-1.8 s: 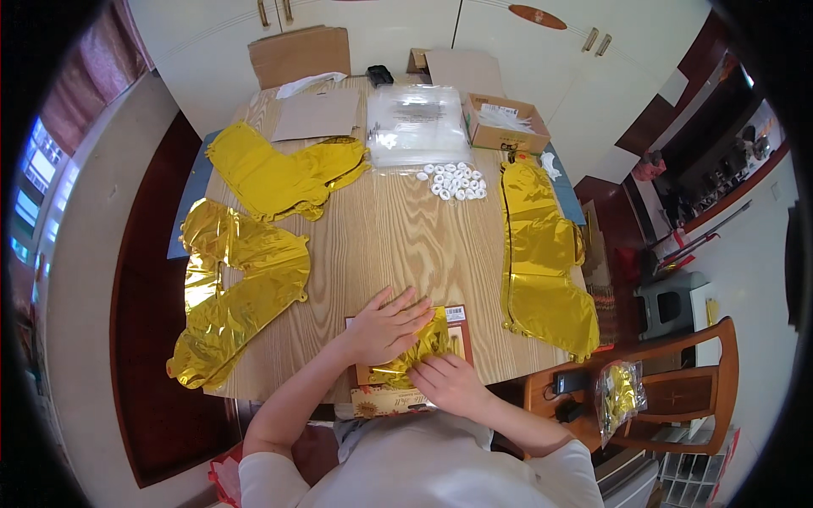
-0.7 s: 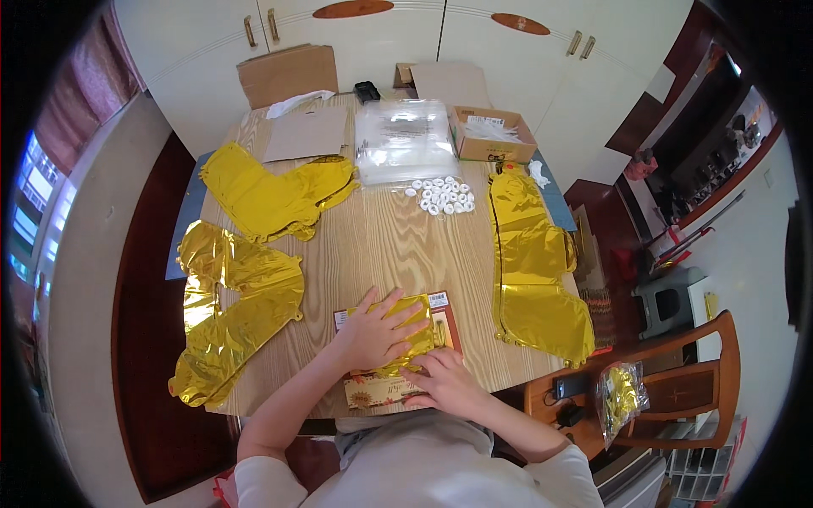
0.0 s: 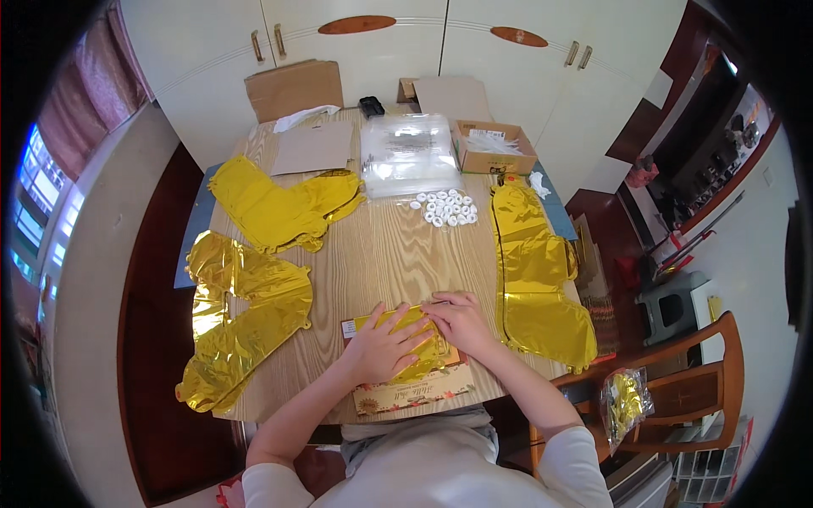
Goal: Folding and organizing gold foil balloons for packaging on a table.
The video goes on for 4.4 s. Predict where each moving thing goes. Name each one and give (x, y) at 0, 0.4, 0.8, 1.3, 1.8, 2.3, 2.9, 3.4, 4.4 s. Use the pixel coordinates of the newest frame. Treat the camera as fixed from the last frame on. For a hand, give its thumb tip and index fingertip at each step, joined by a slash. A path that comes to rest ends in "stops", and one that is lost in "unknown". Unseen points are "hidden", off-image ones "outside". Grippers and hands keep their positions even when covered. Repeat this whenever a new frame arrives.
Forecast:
printed backing card with grey reverse: (408, 362) (407, 364) (408, 361) (408, 361) (408, 361) (408, 361) (408, 361) (406, 364) (530, 360)
left hand: (416, 357)/(429, 330) (416, 358)/(431, 336) (414, 361)/(431, 339) (401, 354)/(410, 324) (402, 365)/(406, 324) (383, 369)/(373, 319) (406, 341)/(410, 302) (415, 354)/(423, 319) (417, 362)/(425, 332)
right hand: (431, 317)/(423, 307) (431, 316)/(425, 310) (431, 324)/(425, 310) (421, 340)/(426, 309) (419, 361)/(427, 307) (423, 366)/(427, 307) (422, 365)/(425, 306) (419, 409)/(417, 383) (596, 368)/(595, 366)

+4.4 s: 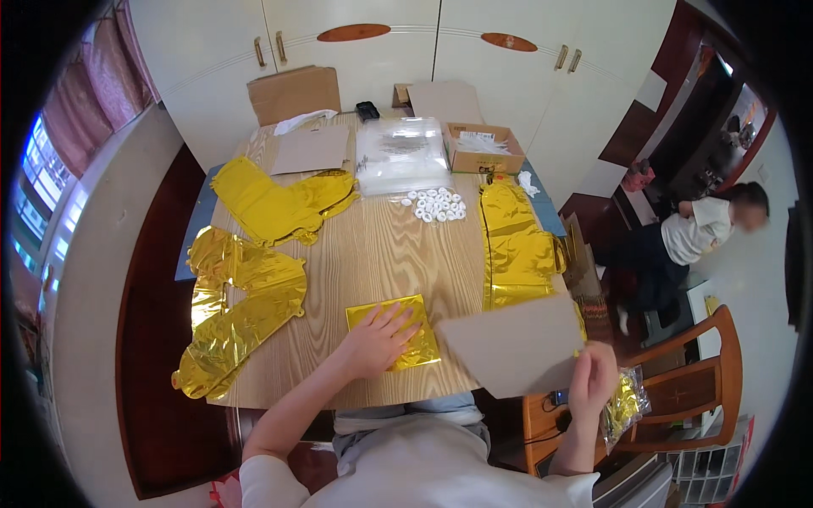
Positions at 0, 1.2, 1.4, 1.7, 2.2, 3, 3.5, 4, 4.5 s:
folded gold foil balloon: (394, 334) (395, 334) (395, 335) (394, 336) (389, 354) stops
printed backing card with grey reverse: (514, 345) (494, 317) stops
left hand: (407, 352)/(415, 324) (395, 337)/(382, 298) (394, 340)/(381, 300) (390, 341)/(375, 300) (378, 365)/(353, 320) (383, 374)/(394, 337) (374, 380)/(395, 337) (377, 361)/(393, 337) (379, 368)/(395, 339)
right hand: (582, 354)/(581, 352) (406, 333)/(401, 300) (406, 333)/(400, 300) (406, 333)/(401, 300) (408, 359)/(402, 322) (406, 404)/(405, 390) (404, 391)/(398, 378) (401, 388)/(392, 374) (396, 397)/(392, 376)

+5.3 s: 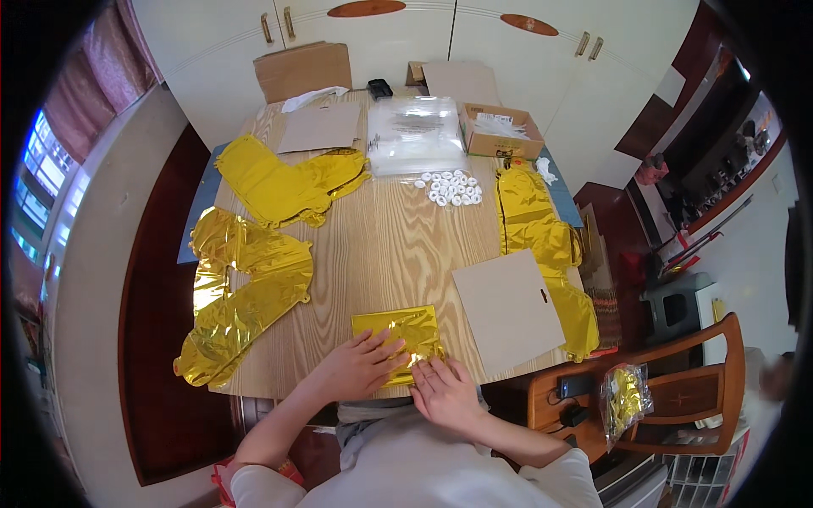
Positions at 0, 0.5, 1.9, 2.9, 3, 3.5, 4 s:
folded gold foil balloon: (398, 345) (394, 348) (392, 361) (393, 380) (395, 375) (373, 344) (414, 335)
printed backing card with grey reverse: (507, 311) (507, 311) (507, 311) (507, 311) (510, 310) (429, 335) (430, 335)
left hand: (386, 382)/(405, 357) (389, 383)/(403, 359) (408, 421)/(402, 383) (382, 403)/(388, 384) (375, 403)/(383, 383) (350, 352)/(360, 345) (396, 340)/(403, 335)
right hand: (415, 389)/(418, 368) (407, 348)/(404, 319) (390, 360)/(398, 319) (448, 379)/(466, 325) (466, 385)/(492, 335) (439, 360)/(447, 322) (431, 348)/(440, 302)

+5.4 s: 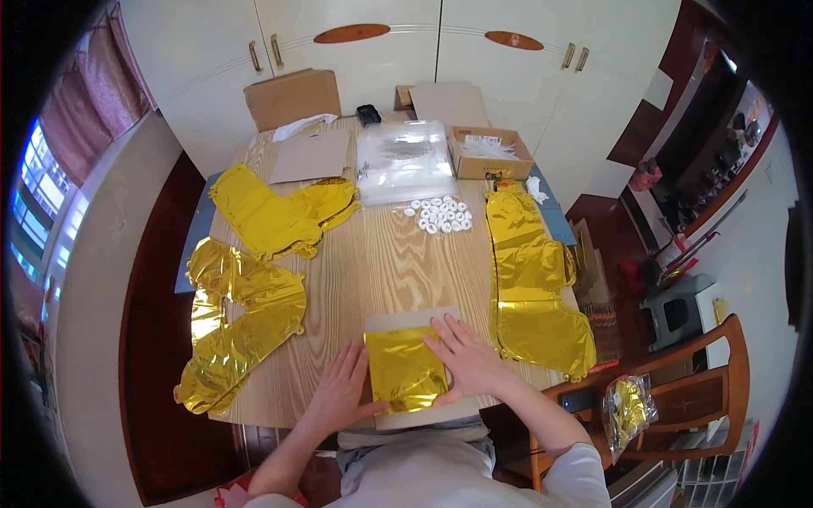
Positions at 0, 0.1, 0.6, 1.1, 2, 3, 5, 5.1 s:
folded gold foil balloon: (406, 370) (398, 382) (366, 411) hidden hidden (355, 400) stops
printed backing card with grey reverse: (420, 364) (413, 380) (376, 406) hidden hidden (363, 397) (359, 395) (357, 398)
clear plastic bag with warning text: (404, 163) (404, 163) (404, 163) (404, 160) (383, 214) (365, 290) (375, 331) (369, 338)
left hand: (386, 406)/(364, 350) (370, 421)/(345, 389) (362, 438)/(369, 432) unknown
right hand: (437, 403)/(428, 335) (432, 411)/(417, 344) (421, 425)/(370, 372) (394, 181)/(402, 153) (376, 228)/(387, 223) (387, 329)/(380, 323) (361, 380)/(357, 374) (359, 390)/(355, 386)

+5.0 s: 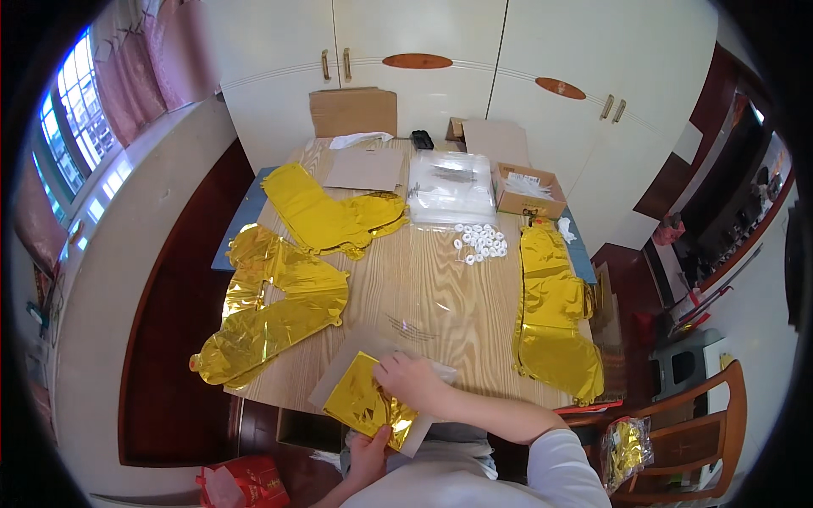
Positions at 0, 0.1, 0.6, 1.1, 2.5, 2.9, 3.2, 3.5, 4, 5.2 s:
folded gold foil balloon: (372, 400) (370, 402) (374, 408) (383, 409) (396, 391) (398, 382) (399, 377) (399, 377) (406, 372) (418, 331)
printed backing card with grey reverse: (382, 391) (380, 393) (379, 398) (386, 400) (396, 383) (398, 374) (399, 370) (399, 370) (406, 366) (417, 328)
clear plastic bag with warning text: (413, 330) (406, 336) (393, 363) (386, 389) (396, 385) (398, 377) (399, 374) (399, 375) (406, 370) (416, 332)
left hand: (385, 428)/(390, 420) (384, 429)/(389, 421) (386, 435)/(388, 425) (374, 440)/(381, 437) (382, 431)/(396, 427) (389, 433)/(404, 428) (391, 432)/(407, 429) (396, 432)/(410, 429) (382, 408)/(386, 392) (377, 357)/(381, 338)
right hand: (387, 378)/(384, 371) (383, 386)/(380, 381) (388, 412)/(385, 405) (393, 416)/(391, 409) (407, 438)/(398, 426) (408, 429)/(402, 416) (408, 425)/(403, 413) (412, 414)/(408, 397) (433, 412)/(423, 398) (452, 358)/(446, 348)

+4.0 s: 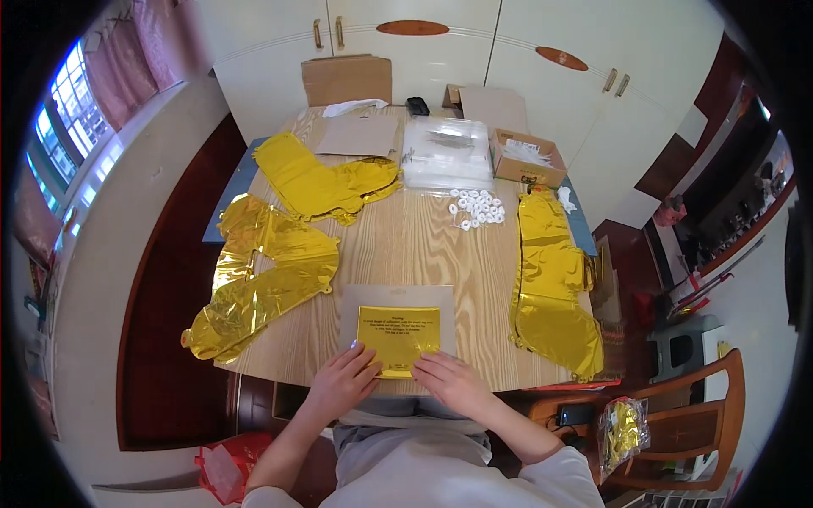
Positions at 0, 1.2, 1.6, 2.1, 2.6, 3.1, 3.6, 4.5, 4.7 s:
folded gold foil balloon: (399, 342) (411, 298) (410, 296) (418, 291) (415, 289) (418, 300) (419, 297) (412, 312) (412, 312)
printed backing card with grey reverse: (399, 335) (409, 295) (411, 290) (421, 289) (418, 284) (417, 294) (418, 295) (413, 307) (412, 308)
clear plastic bag with warning text: (399, 339) (409, 299) (411, 293) (420, 291) (418, 288) (417, 298) (418, 299) (413, 311) (412, 310)
small white ribbon roll: hidden hidden hidden (485, 211) (457, 258) (416, 324) hidden hidden hidden
small white ribbon roll with loose end: (465, 225) (465, 225) (465, 225) (465, 225) (428, 243) stops
left hand: (374, 379)/(378, 363) (368, 325)/(372, 305) (361, 300)/(360, 294) (365, 292)/(364, 288) (369, 295)/(368, 291) (370, 308)/(368, 305) (373, 318)/(372, 311) (372, 346)/(377, 324) (386, 347)/(387, 321)
right hand: (426, 384)/(417, 369) (446, 327)/(440, 316) (445, 292)/(444, 279) (467, 227)/(465, 226) (437, 319)/(425, 303) (417, 362)/(418, 340) (398, 360)/(410, 320) (422, 388)/(419, 371) (437, 352)/(429, 337)

